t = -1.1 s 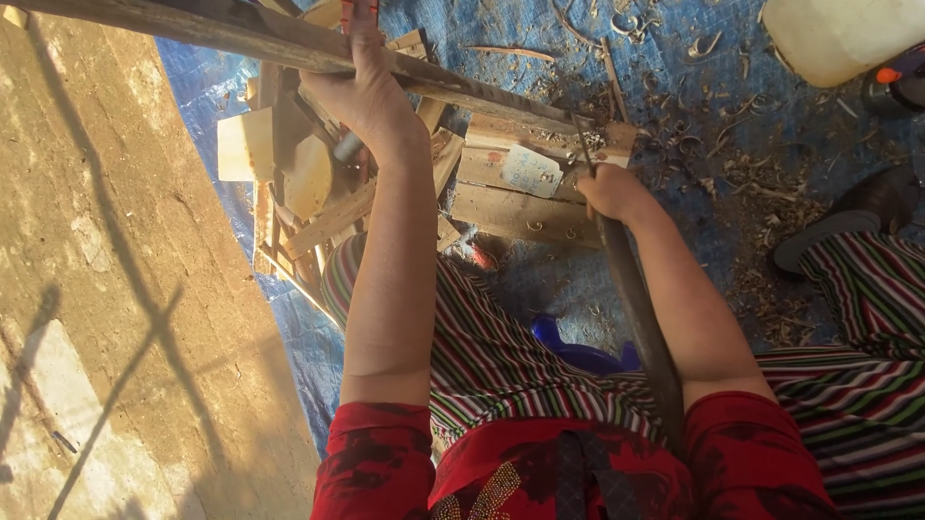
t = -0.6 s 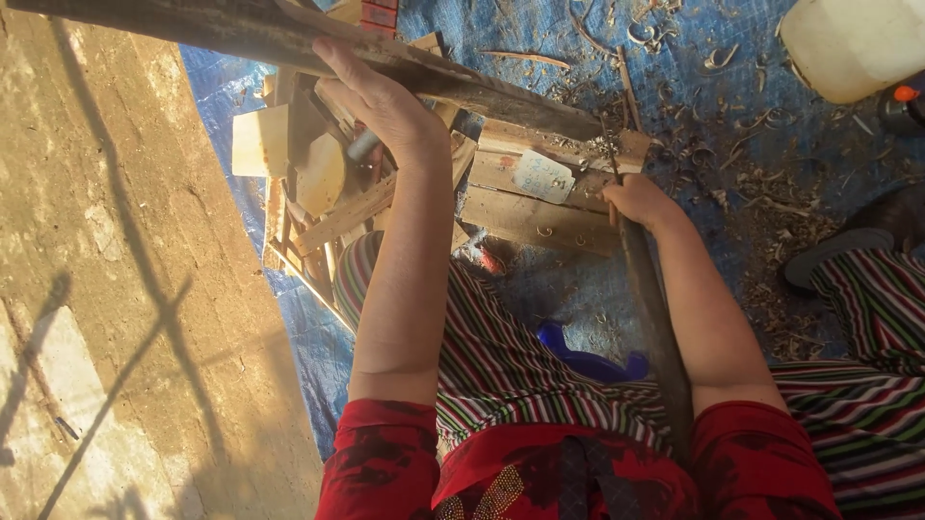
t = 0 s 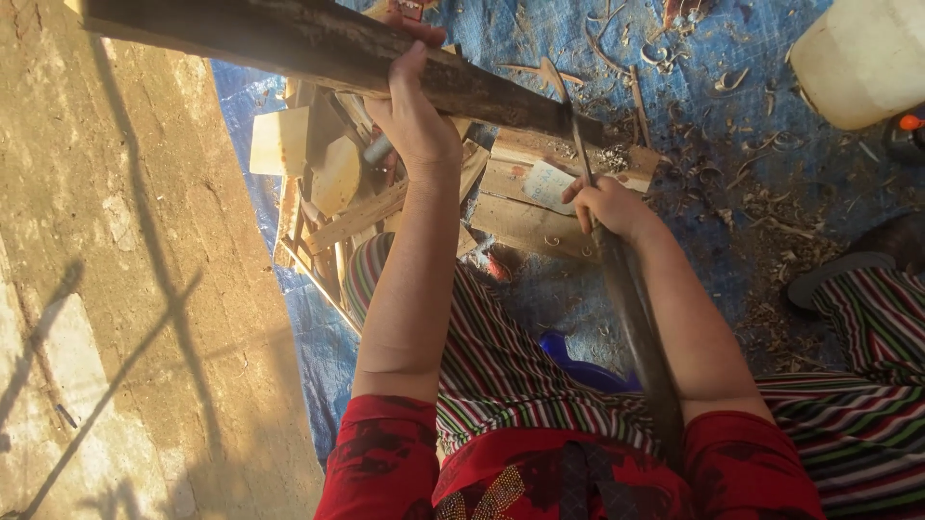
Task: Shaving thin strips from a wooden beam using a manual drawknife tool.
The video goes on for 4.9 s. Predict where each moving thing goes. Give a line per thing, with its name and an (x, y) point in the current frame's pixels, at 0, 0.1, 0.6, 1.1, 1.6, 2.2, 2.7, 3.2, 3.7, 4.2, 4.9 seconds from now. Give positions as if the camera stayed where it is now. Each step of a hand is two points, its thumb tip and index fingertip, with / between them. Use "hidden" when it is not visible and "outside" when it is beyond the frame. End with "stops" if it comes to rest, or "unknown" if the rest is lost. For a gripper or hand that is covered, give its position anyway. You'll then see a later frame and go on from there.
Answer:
long-handled shaving knife: (617, 267) (611, 260) (621, 268) (621, 274) (601, 270) (622, 275) (630, 281) (629, 285) stops
left hand: (414, 61)/(422, 32) (418, 60)/(421, 30) (417, 57)/(409, 26) (405, 50)/(395, 21) (406, 49)/(387, 18) (397, 53)/(391, 32) (402, 54)/(385, 24) (415, 55)/(410, 29) (408, 54)/(407, 27) (419, 46)/(396, 24) (422, 36)/(405, 7)
right hand: (578, 201)/(562, 205) (576, 203)/(559, 207) (594, 201)/(590, 222) (589, 196)/(576, 206) (568, 204)/(551, 209) (586, 203)/(581, 214) (599, 206)/(597, 222) (598, 211)/(600, 232) (598, 210)/(603, 233) (595, 214)/(597, 238) (591, 212)/(596, 237)

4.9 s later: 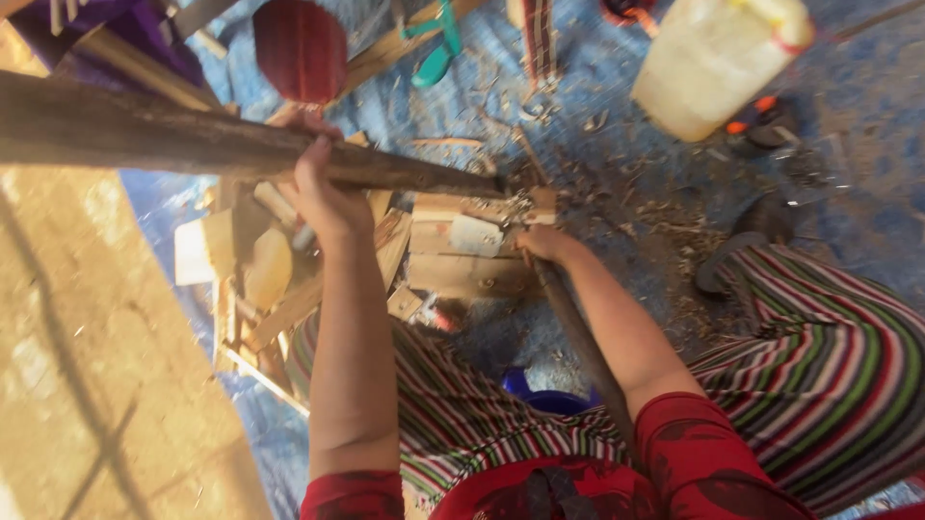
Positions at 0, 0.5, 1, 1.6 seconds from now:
long dark wooden beam: (267, 152) (253, 145) (236, 154) (237, 162)
long-handled shaving knife: (561, 303) (569, 303) (495, 295) (498, 305)
left hand: (314, 133)/(296, 112) (318, 153)/(303, 121) (297, 144)/(288, 133) (307, 153)/(280, 129)
right hand: (516, 245)/(525, 265) (521, 236)/(525, 251) (461, 269)/(456, 268) (466, 282)/(452, 284)

